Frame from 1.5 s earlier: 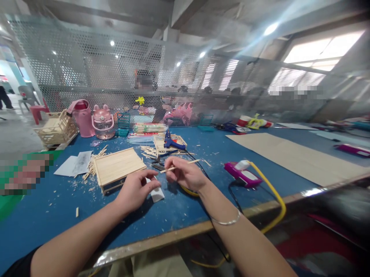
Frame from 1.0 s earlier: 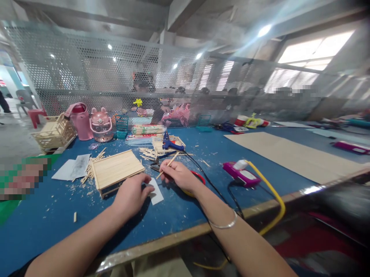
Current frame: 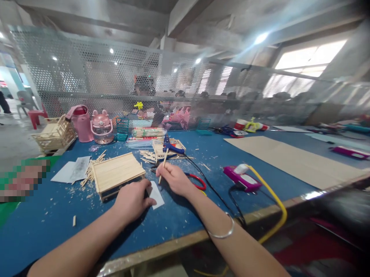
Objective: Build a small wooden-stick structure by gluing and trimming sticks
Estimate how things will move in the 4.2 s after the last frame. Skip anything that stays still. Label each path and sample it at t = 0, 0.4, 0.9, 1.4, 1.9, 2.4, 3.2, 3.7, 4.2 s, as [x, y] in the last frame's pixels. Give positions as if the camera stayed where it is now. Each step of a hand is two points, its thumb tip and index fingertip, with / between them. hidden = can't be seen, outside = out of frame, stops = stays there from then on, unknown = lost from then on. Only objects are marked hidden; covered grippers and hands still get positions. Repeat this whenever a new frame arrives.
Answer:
thin wooden stick: [164, 165] [157, 163] [155, 168] [147, 151] [136, 163] [138, 164] stops
wooden stick panel structure: [117, 173] [117, 173] [118, 179] [130, 189] stops
left hand: [154, 200]/[150, 189] [135, 160]/[133, 161] [108, 165]/[106, 164] [123, 155]/[123, 158] [128, 157]/[128, 160] [132, 161]/[129, 165] [127, 158]/[128, 163] [130, 161]/[127, 167] [130, 161]/[127, 168]
right hand: [157, 169]/[157, 178] [158, 168]/[160, 178] [150, 164]/[149, 168] [153, 154]/[153, 158] [148, 165]/[146, 168] [148, 165]/[145, 168] [151, 166]/[150, 170] stops

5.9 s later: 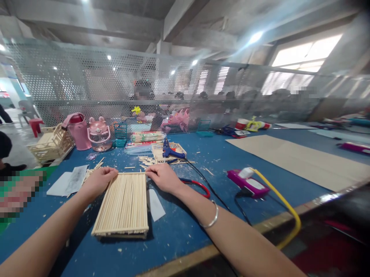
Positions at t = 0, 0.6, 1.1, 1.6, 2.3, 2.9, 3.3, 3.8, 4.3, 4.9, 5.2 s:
thin wooden stick: [132, 173] [126, 170] [133, 175] [131, 175] hidden hidden [139, 157] [139, 160] hidden hidden hidden
blue-handled cutting pliers: hidden hidden hidden [164, 172] [152, 149] [170, 149] [150, 162] [149, 165] [149, 166] [171, 157] [173, 173]
left hand: [120, 171]/[117, 177] [111, 165]/[110, 168] [132, 177]/[134, 178] [130, 175]/[131, 178] [145, 171]/[145, 182] [148, 165]/[150, 173] [138, 157]/[140, 164] [140, 161]/[140, 169] [142, 162]/[140, 173] [138, 160]/[139, 168] [130, 167]/[138, 159]
right hand: [147, 172]/[144, 176] [142, 169]/[140, 171] [136, 175]/[133, 173] [172, 180]/[170, 180] [161, 151]/[164, 159] [164, 173]/[150, 152] [158, 176]/[145, 153] [157, 178]/[144, 157] [156, 178]/[146, 164] [168, 165]/[164, 161] [163, 159]/[168, 162]

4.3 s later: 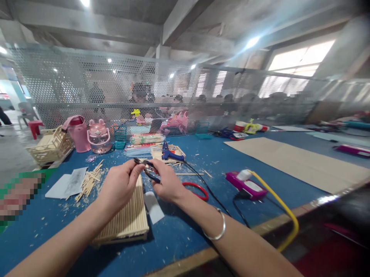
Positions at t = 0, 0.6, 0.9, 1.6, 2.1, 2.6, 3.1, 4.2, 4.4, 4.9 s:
thin wooden stick: hidden hidden hidden [137, 171] [166, 162] [149, 185] [149, 183] [157, 170] [157, 174] [153, 177]
blue-handled cutting pliers: [148, 168] [170, 160] [172, 176] hidden hidden hidden hidden hidden hidden hidden
left hand: [141, 165]/[138, 176] [137, 163]/[138, 171] [129, 169]/[137, 162] [140, 181]/[145, 162] [156, 213]/[159, 199] [162, 237]/[161, 219] [173, 238]/[158, 227] [172, 237]/[156, 226] [160, 225]/[159, 223] [162, 229]/[159, 217]
right hand: [155, 181]/[145, 167] [167, 168]/[163, 164] [162, 161]/[167, 165] [147, 184]/[141, 186] [163, 165]/[162, 165] [148, 183]/[148, 192] [146, 198]/[149, 197] [148, 177]/[153, 177] [150, 181]/[154, 179] [144, 194]/[151, 192]

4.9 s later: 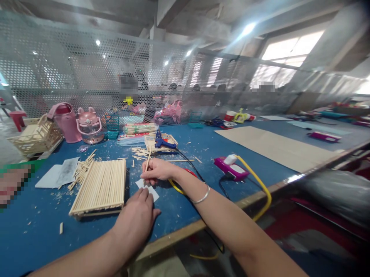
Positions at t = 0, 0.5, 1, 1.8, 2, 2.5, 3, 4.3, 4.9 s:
thin wooden stick: [147, 163] [147, 161] [143, 147] [125, 168] [124, 167] [125, 168] stops
wooden stick panel structure: [102, 186] [102, 186] [102, 186] [125, 202] [125, 202] [125, 202] [125, 202] [127, 198] [123, 199]
left hand: [156, 209]/[153, 199] [156, 208]/[152, 198] [113, 156]/[113, 159] [110, 161]/[114, 167] [112, 164]/[115, 169] [116, 168]/[116, 170] [115, 169]/[115, 174] [117, 168]/[116, 168] [117, 167]/[115, 165]
right hand: [138, 179]/[145, 177] [141, 169]/[146, 172] [144, 154]/[147, 161] [139, 166]/[137, 170] [137, 167]/[135, 171] [136, 169]/[134, 173] [142, 161]/[143, 163] [139, 165]/[139, 166] [139, 166]/[139, 168]

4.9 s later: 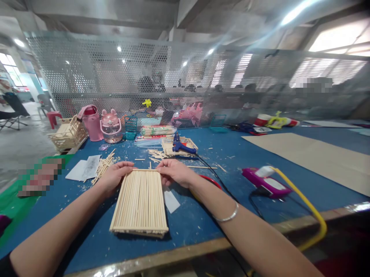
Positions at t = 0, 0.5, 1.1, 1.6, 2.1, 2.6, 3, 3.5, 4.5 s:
left hand: [136, 169]/[134, 166] [124, 158]/[125, 163] [130, 169]/[131, 171] [130, 167]/[132, 170] [131, 168]/[131, 169] [134, 169]/[131, 173] [133, 170]/[130, 173] [134, 170]/[131, 173] [135, 169]/[133, 170]

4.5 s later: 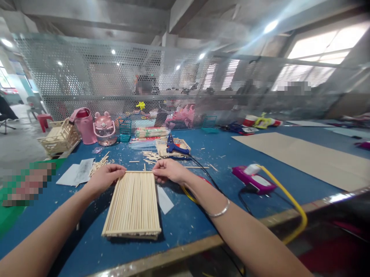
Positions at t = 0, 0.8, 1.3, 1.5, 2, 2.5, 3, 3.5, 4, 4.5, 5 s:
thin wooden stick: [139, 172] [141, 171] [141, 171] [141, 170] [139, 167] [120, 168] [134, 161] [137, 182] [141, 208] [134, 208] [126, 181]
wooden stick panel structure: [134, 203] [134, 203] [134, 203] [134, 203] [134, 203] [135, 201] [120, 201] [132, 188] [127, 187] [133, 185] [132, 181]
blue hot glue gun: [175, 148] [175, 148] [175, 148] [175, 148] [175, 148] [175, 148] [175, 148] [173, 145] [172, 144] [185, 139] [188, 139]
left hand: [129, 171]/[127, 172] [130, 172]/[129, 173] [130, 172]/[129, 175] [129, 172]/[128, 174] [129, 167]/[133, 166] [128, 187]/[114, 185] [128, 174]/[123, 174] [145, 189]/[137, 186] [130, 197]/[137, 203] [128, 192]/[132, 201] [121, 182]/[126, 190]
right hand: [150, 172]/[154, 172] [149, 172]/[153, 173] [149, 172]/[153, 173] [151, 171]/[153, 173] [150, 165]/[147, 165] [167, 174]/[165, 170] [179, 181]/[181, 183] [181, 148]/[179, 146] [173, 151]/[173, 145] [181, 137]/[179, 142] [185, 144]/[184, 146]

